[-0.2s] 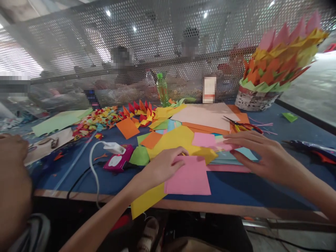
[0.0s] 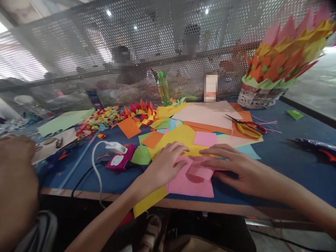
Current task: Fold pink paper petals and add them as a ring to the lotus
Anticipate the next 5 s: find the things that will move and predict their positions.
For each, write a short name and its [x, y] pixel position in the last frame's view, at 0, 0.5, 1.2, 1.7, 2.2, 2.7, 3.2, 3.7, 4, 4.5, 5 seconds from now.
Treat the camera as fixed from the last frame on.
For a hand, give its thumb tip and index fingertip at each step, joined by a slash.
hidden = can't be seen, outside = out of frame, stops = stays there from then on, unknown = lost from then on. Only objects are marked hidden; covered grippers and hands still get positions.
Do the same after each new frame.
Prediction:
large pink paper sheets: [191, 178] [195, 180] [196, 178] [196, 179] [197, 180] [196, 178] [194, 181] [197, 183] [197, 186] [196, 176] [187, 167]
scissors with yellow and red handles: [246, 127] [246, 127] [246, 127] [246, 127] [246, 127] [246, 127] [246, 127] [246, 127] [246, 127] [246, 127] [250, 120]
left hand: [187, 158]/[190, 153] [192, 169]/[196, 164] [196, 170]/[196, 162] [194, 171]/[195, 161] [191, 174]/[196, 161] [188, 160]/[193, 155] [191, 162]/[191, 161] [199, 166]/[194, 163] [198, 172]/[201, 166] [197, 166]/[184, 164] [188, 158]/[180, 158]
right hand: [218, 171]/[200, 166] [215, 166]/[202, 157] [218, 177]/[206, 176] [219, 176]/[205, 174] [217, 188]/[205, 175] [219, 180]/[205, 176] [212, 177]/[206, 175] [209, 166]/[206, 163] [208, 162]/[206, 170] [237, 131]/[228, 132] [247, 124]/[250, 119]

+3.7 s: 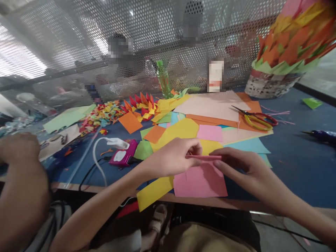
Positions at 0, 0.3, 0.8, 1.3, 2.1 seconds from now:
large pink paper sheets: [201, 178] [201, 182] [200, 173] [190, 163] [181, 164]
scissors with yellow and red handles: [253, 118] [253, 118] [253, 118] [259, 111] [267, 190]
left hand: [203, 161]/[197, 159] [202, 168]/[205, 161] [201, 162]/[187, 159] [191, 153]/[182, 153] [185, 147]/[175, 144]
right hand: [214, 162]/[210, 158] [212, 158]/[210, 166] [245, 123]/[234, 125] [255, 115]/[259, 110] [282, 219]/[255, 185]

